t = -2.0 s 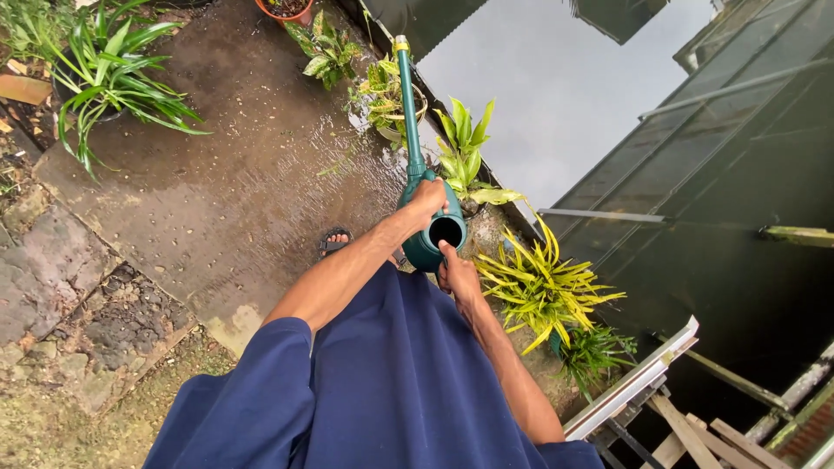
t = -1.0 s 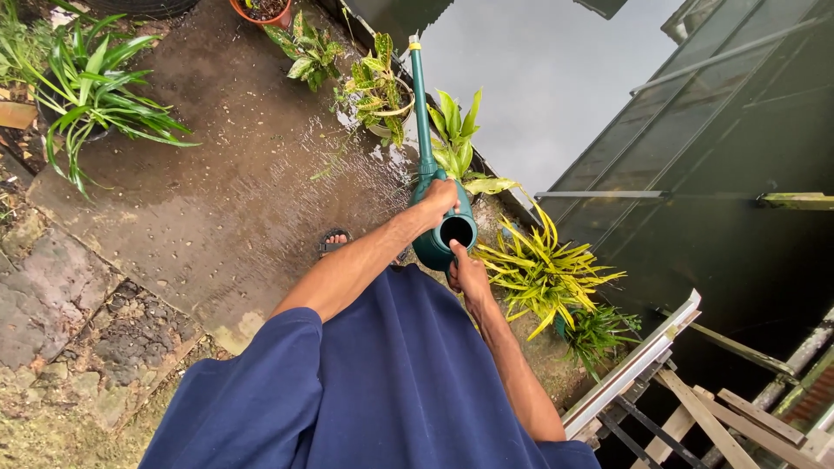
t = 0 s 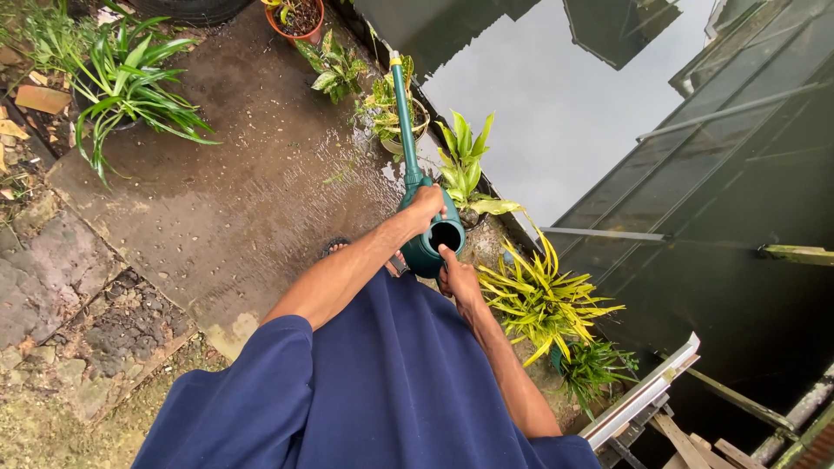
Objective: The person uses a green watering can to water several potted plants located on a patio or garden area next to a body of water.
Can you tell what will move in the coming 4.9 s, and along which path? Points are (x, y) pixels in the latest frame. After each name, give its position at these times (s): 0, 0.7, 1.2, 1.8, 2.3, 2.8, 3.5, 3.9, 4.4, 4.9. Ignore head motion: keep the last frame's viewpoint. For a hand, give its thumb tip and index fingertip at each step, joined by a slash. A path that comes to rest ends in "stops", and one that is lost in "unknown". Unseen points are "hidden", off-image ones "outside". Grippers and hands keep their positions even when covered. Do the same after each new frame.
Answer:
green watering can: (430, 218) (429, 212) (413, 174) (389, 125) (389, 153) (403, 171) (418, 204) (419, 230) (406, 235) (389, 253)
left hand: (432, 184)/(442, 202) (434, 182)/(442, 198) (421, 148)/(428, 162) (399, 101)/(410, 120) (404, 130)/(411, 152) (418, 145)/(419, 167) (427, 172)/(430, 191) (429, 201)/(432, 217) (411, 202)/(419, 217) (395, 218)/(404, 235)
right hand: (440, 244)/(442, 281) (442, 240)/(446, 277) (420, 193)/(423, 230) (389, 142)/(389, 177) (386, 169)/(382, 202) (400, 187)/(392, 221) (419, 228)/(414, 262) (421, 257)/(418, 291) (410, 262)/(411, 297) (391, 279)/(394, 313)

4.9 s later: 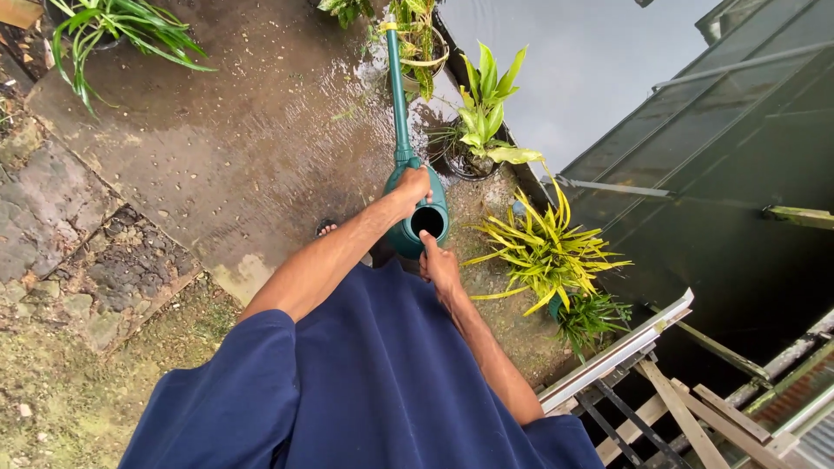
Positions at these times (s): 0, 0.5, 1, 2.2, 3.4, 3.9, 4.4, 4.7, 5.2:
green watering can: (416, 203) (407, 220) (405, 211) (452, 189) (410, 212) (441, 192) (442, 181) (426, 182) (432, 204)
left hand: (420, 165)/(428, 183) (421, 184)/(422, 200) (416, 176)/(420, 190) (460, 157)/(462, 174) (420, 178)/(424, 193) (449, 156)/(453, 174) (446, 144)/(451, 161) (429, 144)/(435, 161) (440, 170)/(444, 188)
right hand: (421, 231)/(422, 266) (407, 250)/(403, 285) (406, 239)/(402, 276) (456, 217)/(451, 251) (414, 242)/(411, 277) (445, 218)/(441, 255) (448, 208)/(446, 244) (435, 209)/(436, 246) (435, 233)/(432, 268)

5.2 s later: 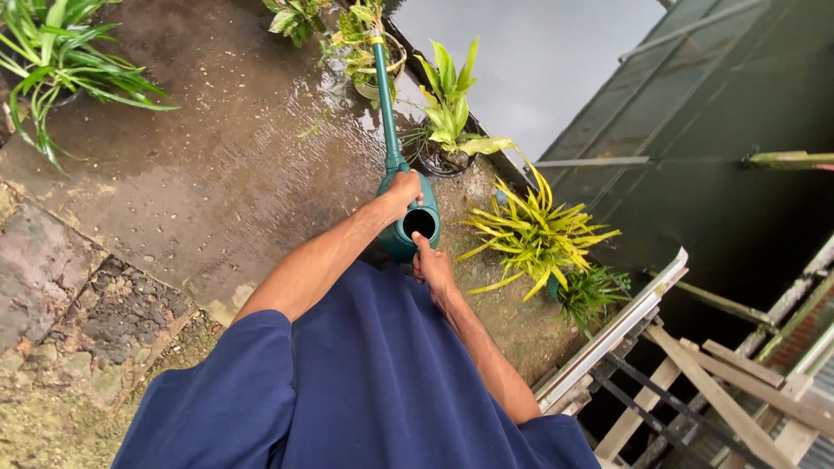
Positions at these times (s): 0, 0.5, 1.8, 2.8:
green watering can: (408, 205) (404, 224) (367, 222) (411, 187)
left hand: (411, 170)/(418, 187) (414, 189)/(419, 206) (373, 185)/(381, 199) (415, 150)/(417, 166)
right hand: (413, 232)/(416, 267) (407, 252)/(405, 286) (372, 251)/(378, 286) (417, 213)/(420, 249)

